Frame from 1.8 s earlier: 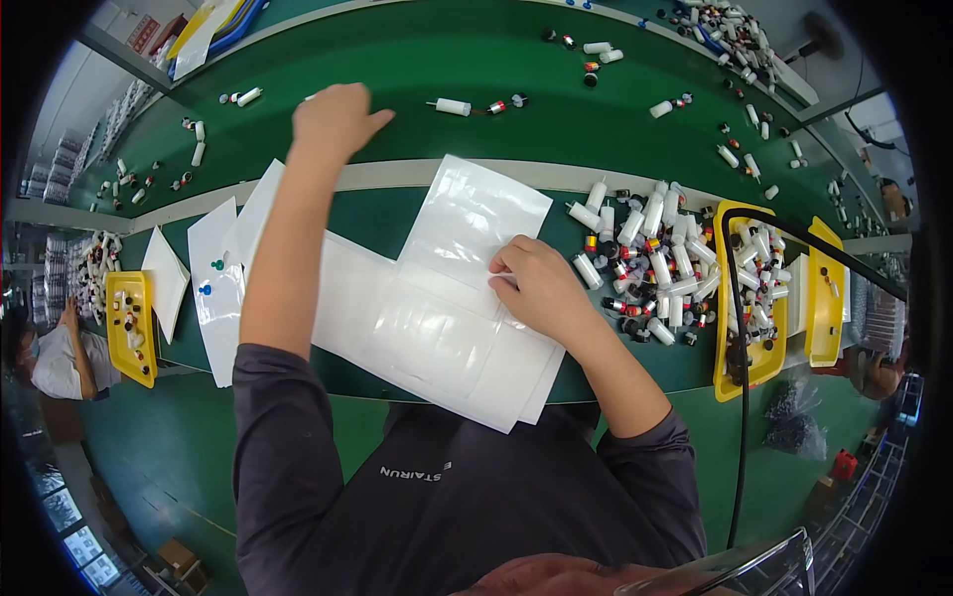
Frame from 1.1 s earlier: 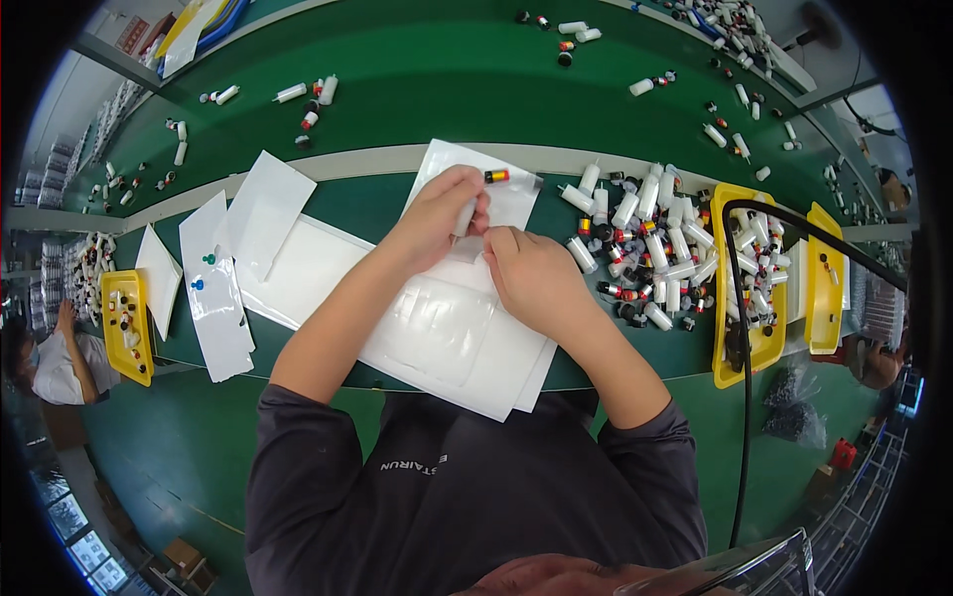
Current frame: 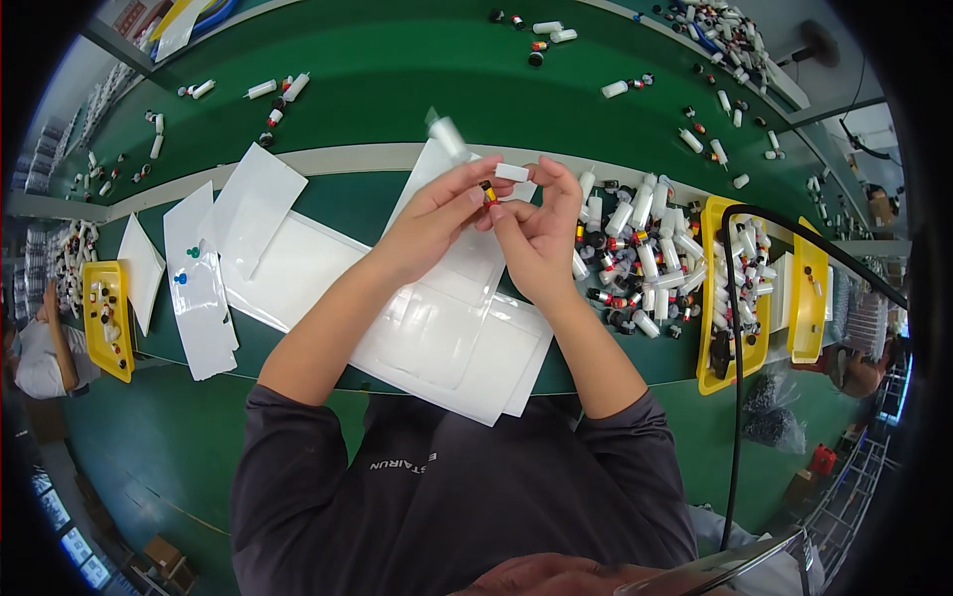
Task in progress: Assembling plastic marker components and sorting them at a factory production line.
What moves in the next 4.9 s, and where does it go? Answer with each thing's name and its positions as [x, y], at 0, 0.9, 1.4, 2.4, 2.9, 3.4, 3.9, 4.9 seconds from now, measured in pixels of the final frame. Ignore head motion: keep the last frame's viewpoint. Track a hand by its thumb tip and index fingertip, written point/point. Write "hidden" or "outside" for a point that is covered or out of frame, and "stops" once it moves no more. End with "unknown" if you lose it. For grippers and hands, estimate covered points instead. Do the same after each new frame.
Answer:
white tube component with wired black caps: [448, 139] [406, 190] [420, 196] [436, 198] [435, 199] [443, 202] [444, 202] [283, 85]
white tube component with wired black caps: hidden hidden hidden [496, 29] [496, 29] [496, 29] [496, 29] [445, 17]
small white sticker: [512, 173] [500, 195] [503, 181] [512, 184] [499, 189] [489, 192] [487, 187] hidden
left hand: [481, 194]/[499, 170] [471, 192]/[474, 166] [477, 199]/[482, 172] [479, 203]/[483, 170] [480, 209]/[488, 174] [483, 201]/[492, 176] [481, 199]/[488, 173] [430, 31]/[416, 16]
right hand: [500, 213]/[539, 158] [492, 217]/[521, 180] [491, 209]/[512, 164] [493, 209]/[521, 169] [504, 196]/[526, 171] [493, 200]/[515, 190] [500, 202]/[503, 183] [503, 278]/[499, 275]

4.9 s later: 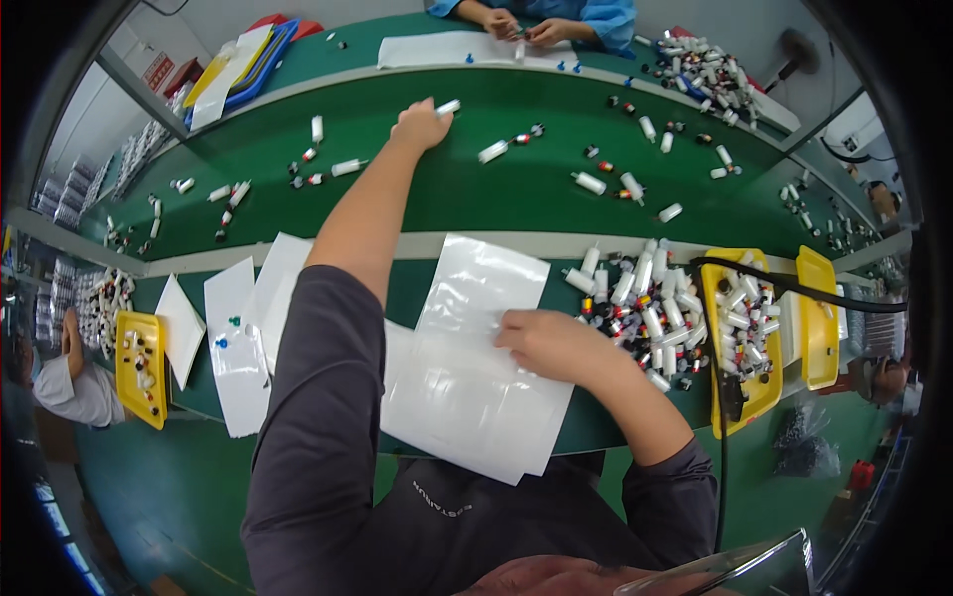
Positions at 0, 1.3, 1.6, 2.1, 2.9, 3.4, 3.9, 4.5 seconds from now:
white tube component with wired black caps: [448, 107] [482, 245] [470, 243] [474, 245] [467, 266] [467, 269] [459, 268] [483, 271]
small white sticker: hidden hidden [556, 309] [533, 247] [538, 257] [541, 260] [525, 282] [519, 286]
left hand: [436, 121]/[422, 105] [475, 252]/[496, 256] [464, 248]/[490, 251] [484, 272]/[506, 244] [507, 285]/[507, 262] [503, 276]/[505, 254] [506, 287]/[503, 258] [519, 298]/[519, 268]
right hand: [517, 352]/[513, 350] [531, 352]/[534, 345] [553, 324]/[578, 294] [521, 294]/[553, 234] [523, 298]/[557, 242] [527, 292]/[561, 239] [525, 295]/[546, 258] [527, 285]/[539, 270]

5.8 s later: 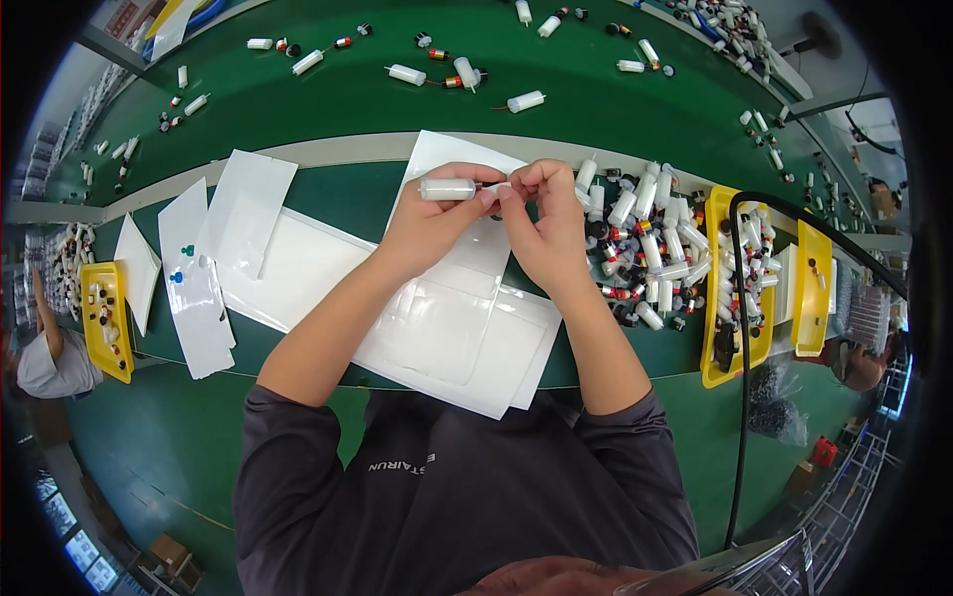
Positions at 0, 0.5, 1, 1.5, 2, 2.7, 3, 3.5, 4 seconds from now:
white tube component with wired black caps: [447, 189] [440, 187] [481, 25] [315, 39] stops
small bunch of white tube components: [308, 61] [308, 61] [308, 61] [277, 63] [336, 73] [457, 90] [642, 162] [698, 206] hidden
handful of white tube components: [526, 101] [526, 101] [526, 101] [470, 99] [393, 69] [582, 78] [726, 213] [766, 242] hidden
left hand: [489, 197]/[496, 177] [484, 193]/[494, 168] [458, 50]/[456, 34] [281, 71]/[278, 56] [343, 78]/[355, 53] [454, 57]/[460, 77] [635, 120]/[622, 142] [705, 257]/[698, 221] [514, 13]/outside
right hand: [505, 192]/[524, 179] [505, 195]/[511, 176] [505, 199]/[514, 171] [494, 104]/[477, 79] [391, 81]/[400, 58] [556, 100]/[567, 65] [703, 234]/[717, 189] [766, 255]/[771, 244] [840, 348]/[842, 343]

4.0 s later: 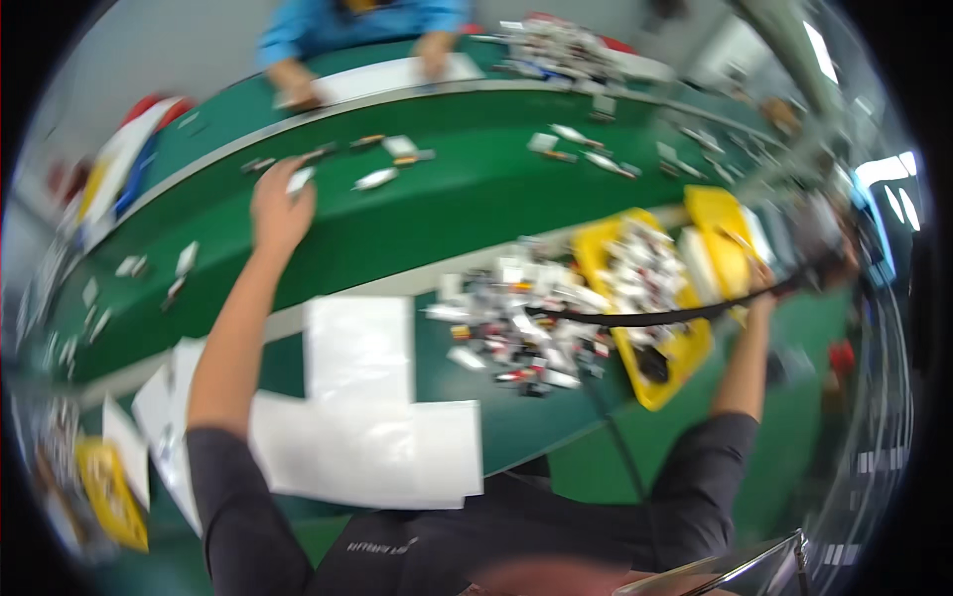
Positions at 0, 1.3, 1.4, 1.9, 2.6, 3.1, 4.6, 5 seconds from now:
white tube component with wired black caps: [299, 180] [197, 361] [207, 358] [243, 342] [240, 347] [232, 355] [236, 382] [243, 382]
left hand: [285, 184]/[279, 157] [219, 345]/[245, 329] [222, 339]/[251, 332] [248, 318]/[281, 325] [252, 317]/[283, 325] [245, 319]/[278, 323] [319, 353]/[320, 331] [324, 359]/[325, 338]
right hand: [732, 254]/[732, 248] [344, 421]/[326, 408] [344, 420]/[327, 407] [330, 420]/[324, 414] [334, 425]/[330, 416] [326, 402]/[317, 357] [325, 338]/[325, 340] [322, 338]/[324, 332]

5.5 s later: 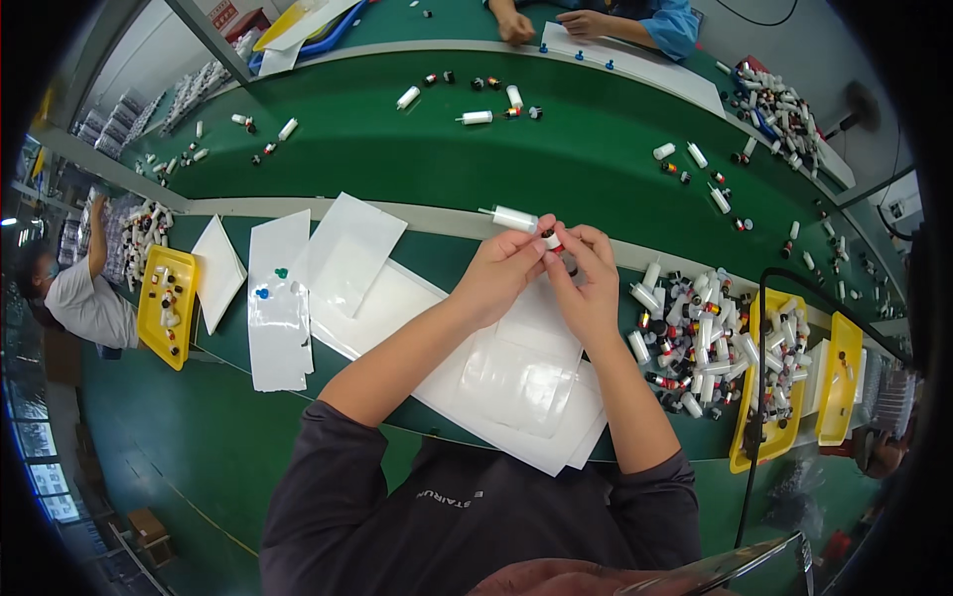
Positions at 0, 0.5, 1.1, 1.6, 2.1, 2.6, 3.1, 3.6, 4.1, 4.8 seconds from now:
white tube component with wired black caps: [515, 219] [567, 154] stops
white tube component with wired black caps: [476, 118] [469, 115] [502, 201] [510, 215] [532, 226] [532, 215] [540, 208] [547, 212] [553, 220] [552, 227]
left hand: [544, 244]/[558, 232] [467, 117]/[456, 104] [489, 195]/[515, 207] [502, 216]/[526, 226] [529, 259]/[549, 228] [548, 264]/[557, 243] [549, 266]/[558, 239] [552, 271]/[560, 240] [559, 283]/[564, 247] [562, 279]/[571, 252]
right hand: [555, 249]/[559, 228] [583, 206]/[586, 190] [507, 335]/[511, 331] [529, 344]/[533, 332] [550, 292]/[562, 277] [556, 285]/[563, 274] [561, 288]/[569, 280] [565, 291]/[572, 283] [571, 273]/[586, 260] [569, 274]/[581, 265]

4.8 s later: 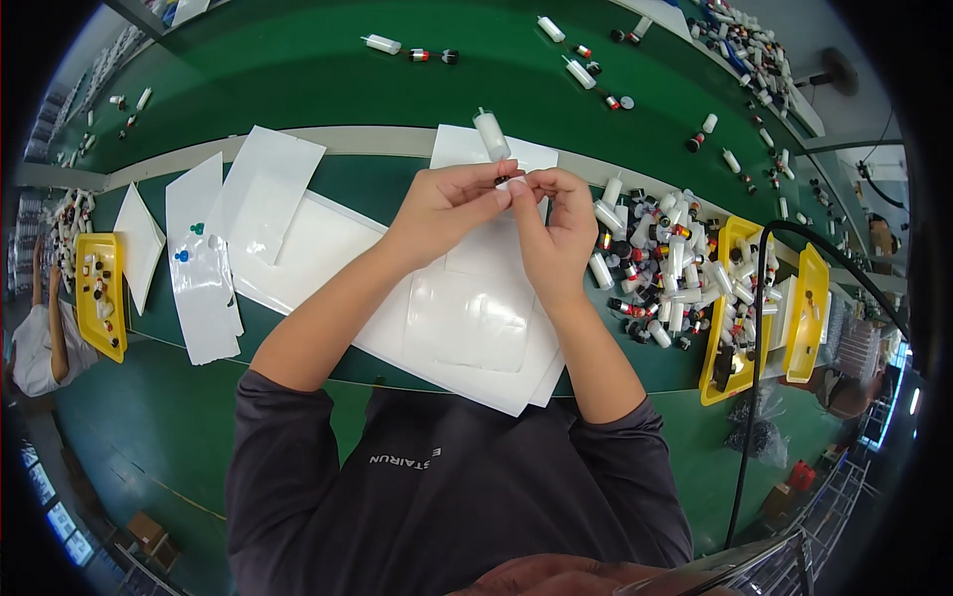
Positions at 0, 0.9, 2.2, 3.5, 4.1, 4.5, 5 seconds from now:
white tube component with wired black caps: [491, 136] [381, 47] stops
white tube component with wired black caps: [579, 73] [579, 73] [503, 157] [523, 149] [500, 131] stops
small white sticker: hidden hidden hidden [562, 136] [535, 155] [527, 163] [526, 169]
left hand: [505, 196]/[515, 165] [431, 179]/[458, 154] [483, 153]/[495, 154] [511, 188]/[526, 162] [501, 175]/[514, 145] [507, 185]/[514, 145] [505, 185]/[515, 151]
right hand: [514, 191]/[529, 180] [486, 105]/[497, 102] [459, 273]/[457, 266] [524, 205]/[556, 155] [523, 198]/[545, 162] [523, 197]/[546, 172] [513, 204]/[534, 183]

